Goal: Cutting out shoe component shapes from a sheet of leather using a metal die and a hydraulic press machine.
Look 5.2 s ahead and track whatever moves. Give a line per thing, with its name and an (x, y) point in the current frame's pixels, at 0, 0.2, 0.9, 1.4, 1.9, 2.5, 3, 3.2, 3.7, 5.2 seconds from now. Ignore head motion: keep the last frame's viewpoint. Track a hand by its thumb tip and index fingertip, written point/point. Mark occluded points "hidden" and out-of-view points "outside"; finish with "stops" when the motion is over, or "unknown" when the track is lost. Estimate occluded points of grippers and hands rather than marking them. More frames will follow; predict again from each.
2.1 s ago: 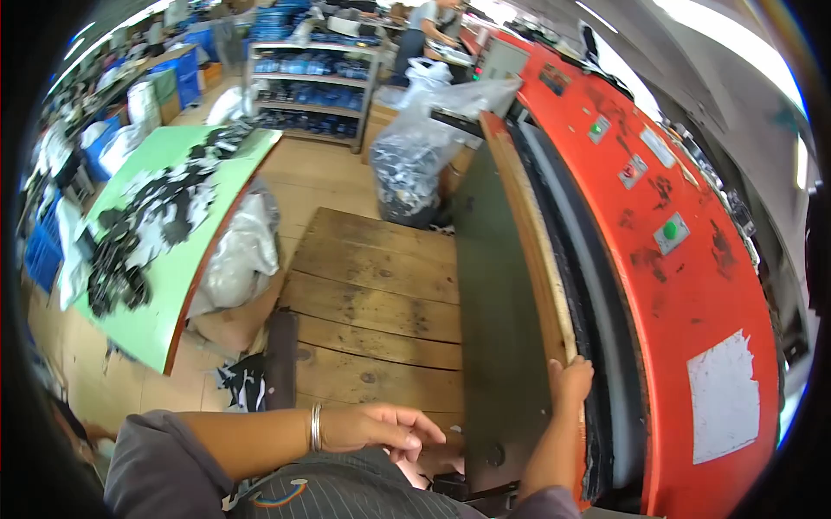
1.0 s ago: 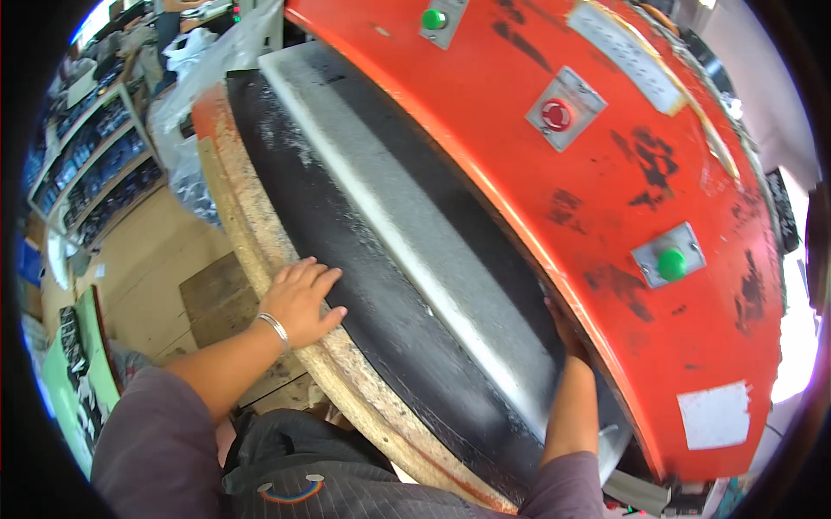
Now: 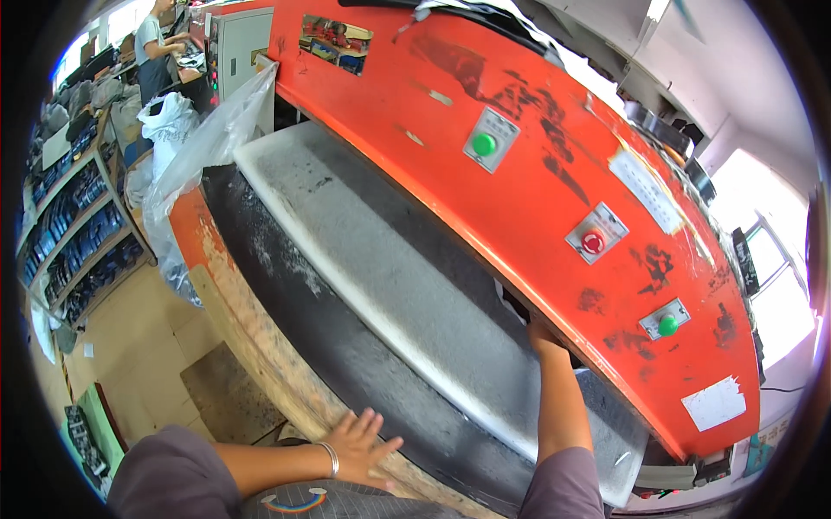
black leather sheet: (514, 302) (502, 298) (486, 276) (407, 307) (436, 338) (388, 352) (372, 363) (376, 378) (365, 426) (337, 393)
left hand: (394, 478)/(398, 432) (328, 476)/(358, 461) (298, 477)/(325, 482) (299, 225)/(300, 220) (323, 231)/(312, 206) (244, 215)/(242, 212) (220, 248)/(238, 257) (242, 343)/(256, 354) (211, 408)/(228, 411) (278, 495)/(299, 465)
right hand: (528, 304)/(551, 281) (511, 330)/(521, 308) (496, 308)/(494, 303) (394, 470)/(405, 457) (483, 458)/(475, 454) (362, 516)/(356, 513) outside outside/(519, 512) outside outside/(356, 513)

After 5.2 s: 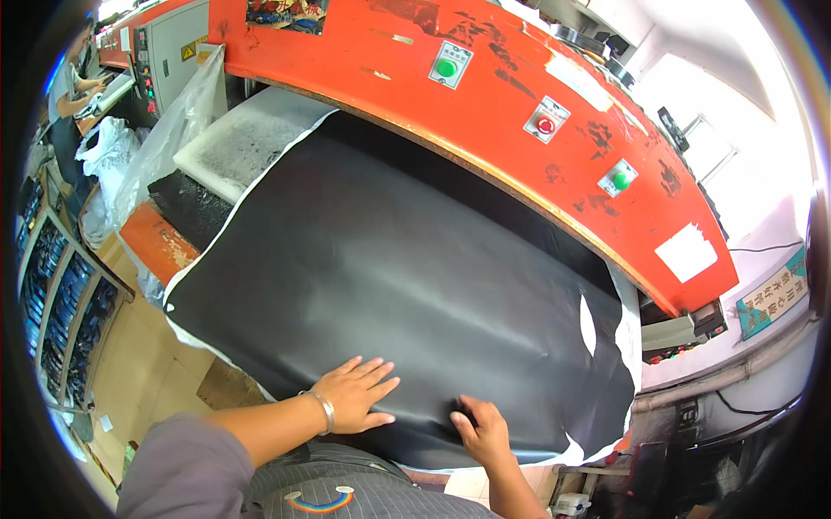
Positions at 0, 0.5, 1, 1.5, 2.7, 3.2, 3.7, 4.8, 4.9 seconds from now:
black leather sheet: (403, 292) (385, 217) (398, 229) (439, 258) (403, 193) (403, 193) (403, 193) (331, 194) (332, 198)
metal cutting die: hidden hidden hidden hidden (570, 26) (579, 4) (506, 121) (383, 191) (382, 190)
left hand: (391, 418)/(395, 378) (311, 150)/(313, 136) (280, 158)/(279, 143) (255, 161)/(234, 170) unknown
right hand: (451, 417)/(462, 399) (355, 186)/(374, 170) (545, 371)/(574, 382) (567, 415)/(560, 431) (565, 21)/(589, 39) (587, 25)/(589, 23) (513, 155)/(509, 154) (364, 210)/(384, 213) (365, 207)/(382, 210)

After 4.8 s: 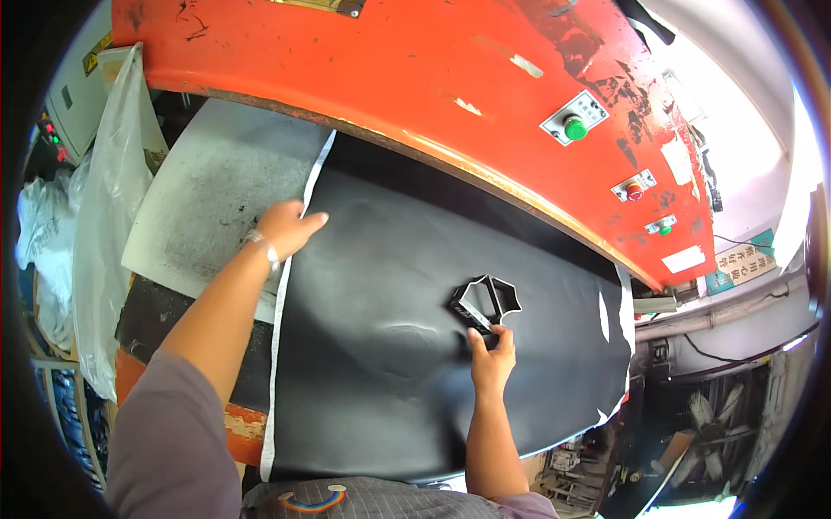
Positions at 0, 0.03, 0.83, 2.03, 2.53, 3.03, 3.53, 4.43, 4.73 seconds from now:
black leather sheet: (422, 318) (419, 318) (415, 327) (444, 315) stops
metal cutting die: (484, 305) (483, 304) (327, 261) (316, 263) (317, 276) (324, 274) (327, 265) (324, 260) (312, 260)
left hand: (317, 226)/(302, 230) (323, 219)/(306, 219) (271, 269)/(275, 225) (264, 281)/(267, 239) (269, 292)/(267, 247) (277, 269)/(272, 217) (279, 257)/(279, 211) (274, 259)/(273, 205) (275, 254)/(271, 203)
right hand: (474, 337)/(493, 332) (473, 333)/(491, 331) (357, 287)/(361, 269) (313, 325)/(371, 251) (321, 332)/(370, 259) (331, 330)/(373, 254) (330, 322)/(373, 248) (328, 332)/(383, 268) (319, 317)/(368, 253)

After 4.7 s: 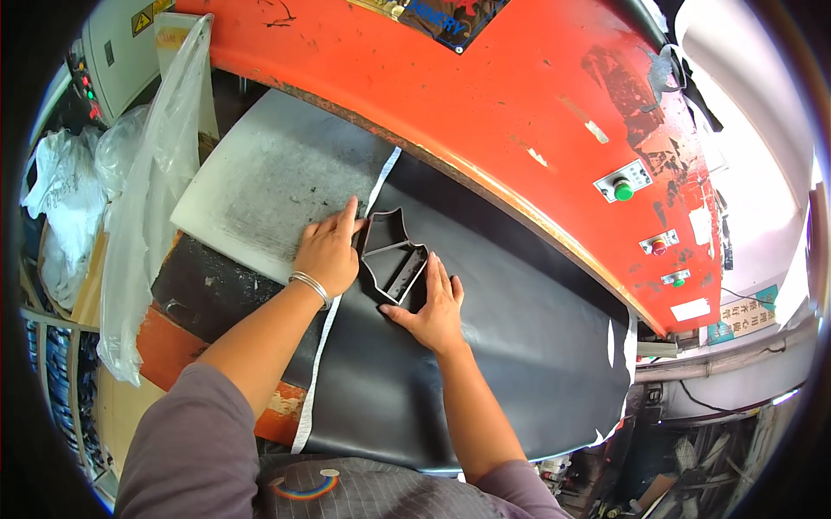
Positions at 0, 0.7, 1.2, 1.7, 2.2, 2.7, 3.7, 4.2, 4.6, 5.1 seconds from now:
black leather sheet: (474, 318) (517, 315) (549, 294) (549, 294) (543, 294) (545, 322) (494, 350) stops
metal cutting die: (392, 256) (503, 198) (503, 198) hidden hidden hidden (463, 275) (467, 413) (489, 288) (484, 282)
white cutting board: (279, 182) (303, 156) (308, 198) stops
left hand: (346, 245)/(350, 197) (392, 194)/(398, 160) (606, 267)/(605, 261) (644, 234)/(633, 233) (528, 323)/(516, 314) (516, 341)/(497, 330) (438, 319)/(420, 304) (403, 393)/(408, 382) (420, 323)/(425, 292) (425, 302)/(441, 257)
right hand: (384, 310)/(437, 255) (497, 264)/(527, 228) (662, 248)/(665, 253) (712, 268)/(721, 274) (554, 376)/(554, 316) (541, 366)/(553, 339) (445, 309)/(462, 262) (471, 414)/(455, 370) (473, 308)/(494, 274) (488, 339)/(523, 277)

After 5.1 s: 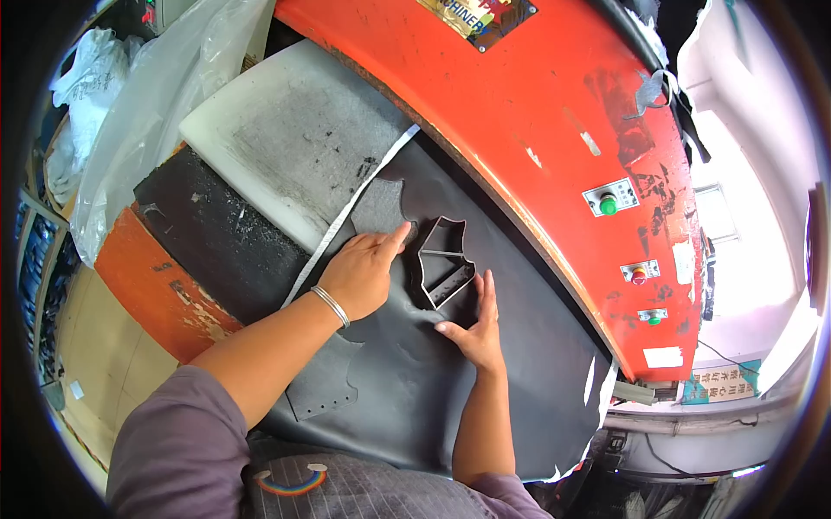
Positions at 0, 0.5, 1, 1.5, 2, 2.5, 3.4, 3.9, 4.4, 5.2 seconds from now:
black leather sheet: (435, 337) (435, 337) (435, 337) (435, 337) (460, 342) (550, 310) (535, 317) (504, 329) (436, 321) (436, 321)
metal cutting die: (441, 262) (445, 254) (447, 257) (444, 256) (452, 251) (452, 251) (452, 251) (452, 251) (472, 236) (498, 290)
white cutting board: (296, 140) (296, 140) (296, 140) (296, 140) (293, 133) (393, 102) (393, 102) (345, 110) (311, 114) (311, 114)
left hand: (378, 268)/(403, 225) (382, 264)/(406, 219) (379, 259)/(398, 212) (385, 265)/(404, 224) (366, 197)/(381, 168) (593, 222)/(590, 216) (471, 350)/(459, 341) (459, 387)/(434, 379) (435, 264)/(421, 260) (357, 273)/(348, 237)
right hand: (435, 326)/(487, 273) (461, 304)/(490, 260) (443, 309)/(473, 267) (421, 307)/(469, 268) (488, 311)/(529, 281) (678, 337)/(679, 344) (491, 379)/(504, 340) (455, 411)/(461, 385) (451, 263)/(479, 240) (486, 307)/(506, 284)

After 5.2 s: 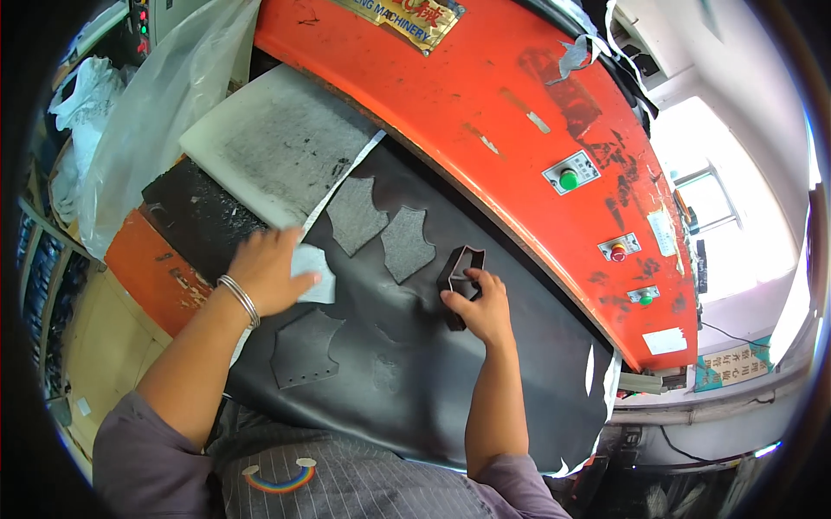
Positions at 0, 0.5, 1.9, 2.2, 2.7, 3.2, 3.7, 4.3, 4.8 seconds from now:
black leather sheet: (422, 331) (422, 331) (422, 331) (422, 331) (443, 309) (428, 341) stops
metal cutting die: (461, 282) (451, 271) hidden hidden hidden (472, 283) (479, 349) (500, 313) (495, 310)
white cutting board: (279, 143) (279, 143) (279, 143) (279, 143) (299, 123) (268, 152) stops
cut leather shoe piece: (312, 275) (297, 182) (297, 182) (297, 182) (297, 182) (250, 258) (303, 331) stops
cut leather shoe piece: hidden hidden hidden hidden hidden hidden (413, 336) (425, 365) hidden
left hand: (313, 269)/(305, 238) (405, 278)/(414, 264) (604, 201)/(583, 209) (530, 302)/(503, 308) (476, 356)/(451, 356) (252, 265)/(220, 248) (425, 354)/(401, 302) (438, 333)/(437, 303) (465, 339)/(470, 316)
right hand: (447, 298)/(469, 275) (429, 314)/(472, 274) (679, 286)/(685, 294) (590, 318)/(592, 312) (470, 372)/(482, 374) (461, 335)/(487, 307) (472, 356)/(472, 334) (482, 331)/(500, 309) (475, 352)/(506, 312)

